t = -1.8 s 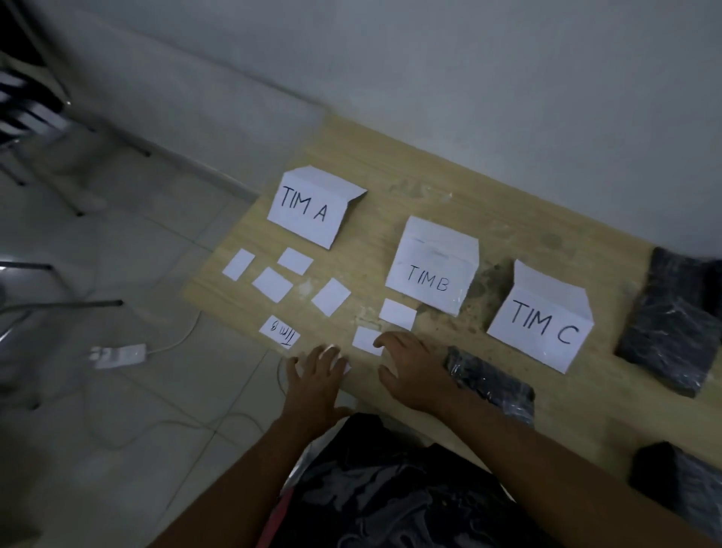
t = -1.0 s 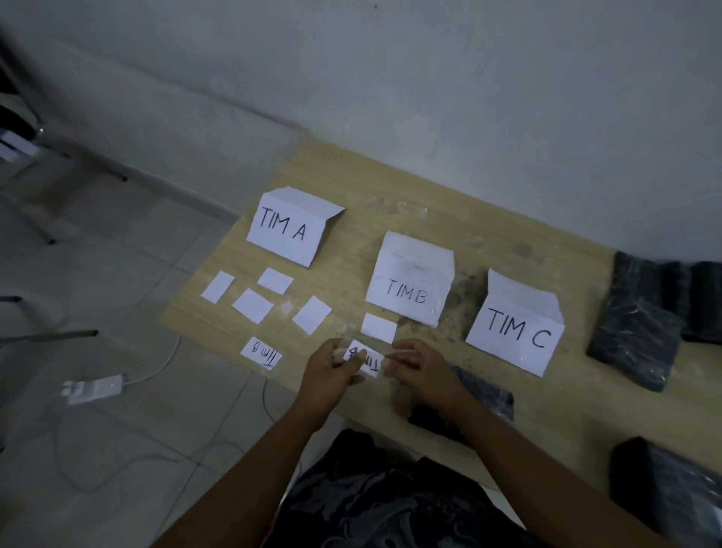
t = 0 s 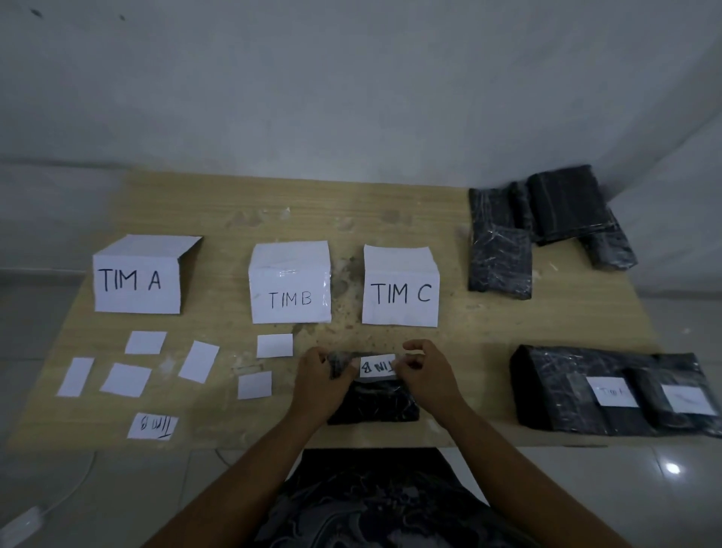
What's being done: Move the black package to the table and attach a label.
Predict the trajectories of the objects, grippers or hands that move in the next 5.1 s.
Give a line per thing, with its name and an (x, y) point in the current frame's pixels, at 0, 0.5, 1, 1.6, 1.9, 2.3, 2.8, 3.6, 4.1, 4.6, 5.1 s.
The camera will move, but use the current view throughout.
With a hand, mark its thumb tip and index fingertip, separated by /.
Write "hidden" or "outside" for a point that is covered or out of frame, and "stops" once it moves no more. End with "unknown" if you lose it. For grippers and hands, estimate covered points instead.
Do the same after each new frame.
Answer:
black wrapped package: (375, 394) (375, 394) (375, 394) (367, 399) (385, 378) (457, 330) (604, 304) (632, 315) (629, 323) stops
white TIM B label: (377, 366) (374, 367) (369, 372) (369, 378) (382, 358) (446, 307) (588, 284) (633, 300) (635, 306) stops
black wrapped package: (501, 262) (501, 262) (501, 262) (501, 262) (501, 262) (501, 262) (501, 262) (501, 262) (501, 262) (512, 251) (529, 264)
left hand: (357, 360)/(334, 354) (360, 365)/(339, 357) (364, 355)/(348, 369) (346, 358)/(333, 365) (367, 338)/(365, 346) (427, 291)/(420, 307) (560, 292)/(552, 286) (627, 312)/(601, 299) (585, 288)/(571, 281) (523, 261)/(485, 257) (527, 250)/(492, 261)
right hand: (394, 360)/(403, 349) (388, 364)/(407, 349) (383, 360)/(405, 372) (406, 365)/(408, 376) (429, 350)/(421, 356) (488, 322)/(492, 318) (641, 297)/(635, 295) (670, 310)/(666, 312) (674, 285)/(676, 287) (545, 255)/(545, 250) (561, 248)/(538, 262)

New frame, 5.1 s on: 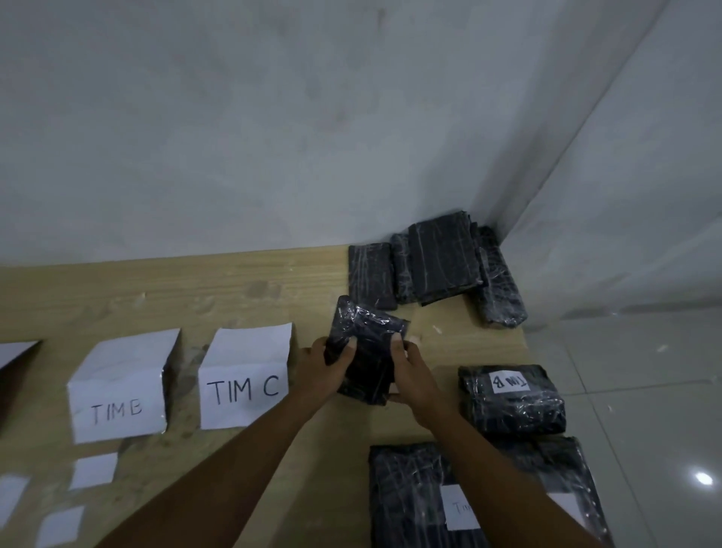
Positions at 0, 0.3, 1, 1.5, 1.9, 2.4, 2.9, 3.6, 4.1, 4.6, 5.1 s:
black wrapped package: (365, 350) (320, 401) (185, 521) (163, 533) (158, 536) stops
white TIM A label: (60, 527) (60, 527) (60, 527) (60, 527) (60, 527) (60, 527) (74, 544) (56, 546) (134, 507) (183, 531) (177, 536)
left hand: (357, 337)/(342, 341) (296, 392)/(290, 388) (147, 500)/(136, 492) (134, 510)/(137, 490) (51, 515)/(52, 496) outside/(10, 542) outside/(8, 533) outside (86, 528)/(83, 503) (126, 505)/(126, 493) (139, 523)/(134, 502)
right hand: (393, 332)/(389, 341) (363, 374)/(351, 386) (214, 526)/(237, 513) (188, 536)/(224, 541) (123, 498)/(137, 502) outside/(59, 537) outside/(77, 528) (50, 544)/(65, 532) (138, 499)/(156, 472) (188, 519)/(214, 482) (186, 522)/(212, 481)

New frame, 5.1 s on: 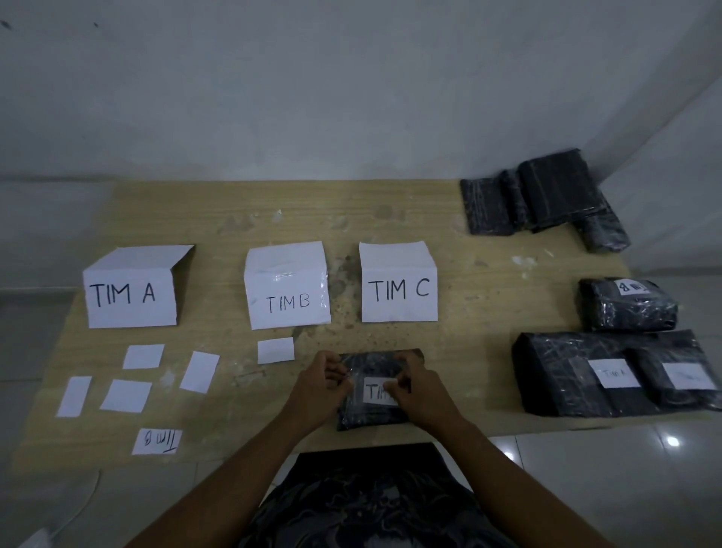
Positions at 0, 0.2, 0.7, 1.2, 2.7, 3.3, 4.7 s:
black wrapped package: (377, 390) (377, 390) (377, 390) (381, 384) (543, 298) (547, 306) (547, 306)
white TIM A label: (380, 391) (380, 392) (380, 390) (380, 386) (549, 303) stops
flat black wrapped package: (558, 186) (558, 186) (558, 186) (558, 186) (558, 186) (558, 186) (439, 312)
left hand: (352, 378)/(341, 364) (356, 377)/(343, 363) (376, 373)/(342, 359) (361, 366)/(350, 365) (527, 303)/(520, 296) (519, 256)/(514, 254) (390, 298)/(385, 298)
right hand: (386, 381)/(394, 354) (388, 376)/(398, 358) (385, 386)/(423, 365) (408, 375)/(421, 359) (573, 304)/(585, 294) (583, 207)/(595, 206) (491, 301)/(483, 292)

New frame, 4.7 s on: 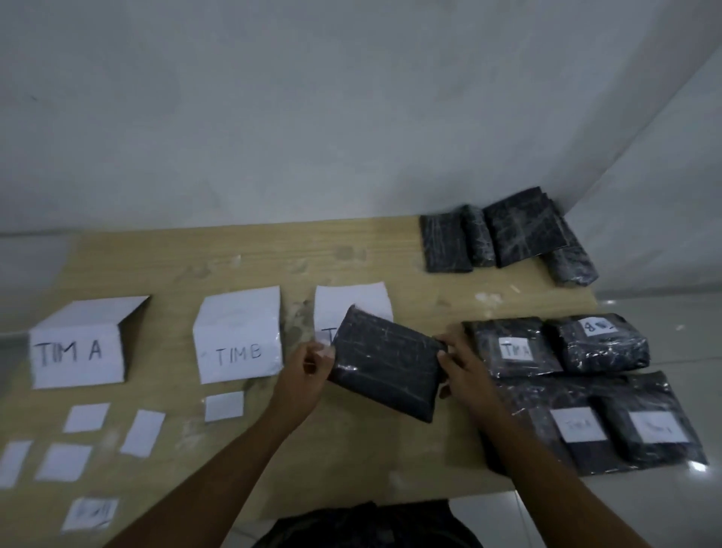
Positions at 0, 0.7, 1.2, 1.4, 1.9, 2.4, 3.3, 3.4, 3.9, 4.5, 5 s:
flat black wrapped package: (387, 363) (301, 450) (299, 449) (299, 449) (299, 449) (299, 449) (299, 449) (299, 449) (299, 449) (299, 449) (308, 449)
white TIM B label: (223, 406) (223, 406) (223, 406) (223, 406) (216, 406) (249, 421) (317, 452) (317, 450) (319, 445) (322, 445) (328, 443)
left hand: (331, 352)/(328, 351) (258, 459)/(243, 469) (228, 416)/(225, 407) (211, 410)/(207, 393) (184, 430)/(179, 410) (167, 434)/(156, 415) (272, 447)/(269, 433) (272, 450)/(270, 433) (268, 443)/(266, 428) (287, 443)/(260, 414) (282, 428)/(267, 431)
right hand: (439, 350)/(433, 340) (352, 417)/(359, 415) (320, 415)/(330, 402) (252, 425)/(257, 412) (229, 440)/(219, 406) (220, 419)/(215, 403) (325, 442)/(344, 402) (327, 440)/(345, 403) (321, 444)/(337, 413) (338, 427)/(359, 425) (363, 432)/(361, 434)

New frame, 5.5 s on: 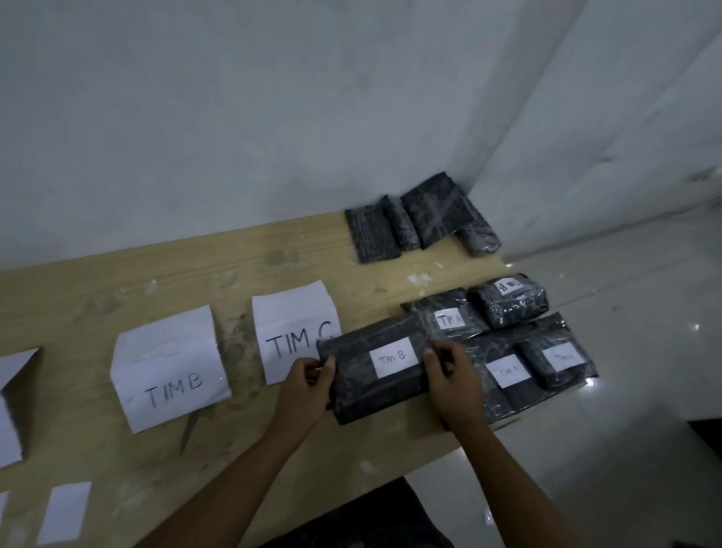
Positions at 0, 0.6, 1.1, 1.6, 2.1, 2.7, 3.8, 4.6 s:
flat black wrapped package: (379, 366) (456, 324) (454, 318) stops
white TIM B label: (394, 357) (467, 318) stops
flat black wrapped package: (437, 208) (437, 208) (437, 208) (438, 207) (459, 189) (334, 355) (229, 476) (221, 474)
left hand: (332, 358)/(327, 369) (424, 322)/(411, 319) (410, 303)/(401, 296) (401, 276)/(392, 272) (387, 283)/(379, 279) (272, 370)/(272, 368) (170, 500)/(175, 498) outside
right hand: (427, 353)/(429, 346) (496, 322)/(497, 313) (477, 268)/(480, 261) (450, 224)/(455, 217) (475, 205)/(476, 200) (384, 336)/(384, 326) (281, 453)/(292, 432) (128, 516)/(121, 498)

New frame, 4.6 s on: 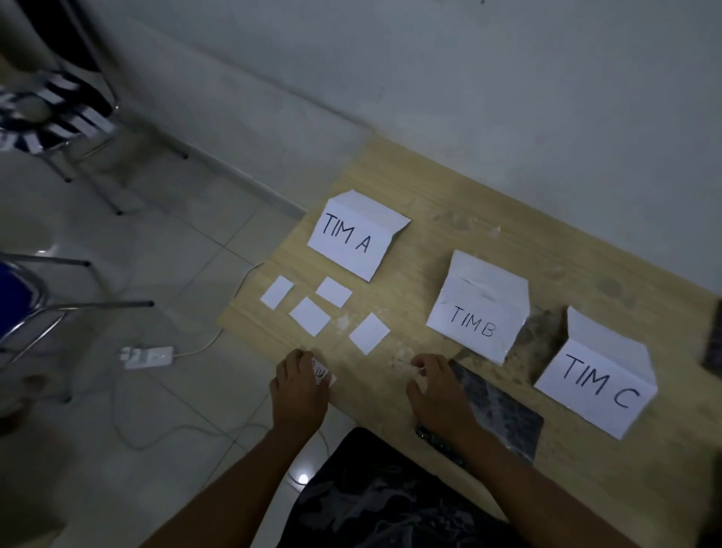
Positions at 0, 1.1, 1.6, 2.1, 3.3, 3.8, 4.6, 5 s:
flat black wrapped package: (493, 416) (493, 416) (493, 416) (493, 416) (678, 505) outside outside outside
white TIM B label: (319, 372) hidden (479, 424) (483, 425) (679, 503) outside outside outside
left hand: (327, 374)/(310, 357) (413, 361)/(412, 355) (465, 409)/(458, 405) (472, 412)/(442, 376) (676, 467)/(634, 418) outside outside outside
right hand: (411, 379)/(411, 363) (433, 387)/(429, 383) (497, 433)/(499, 445) (507, 431)/(524, 437) outside outside outside outside

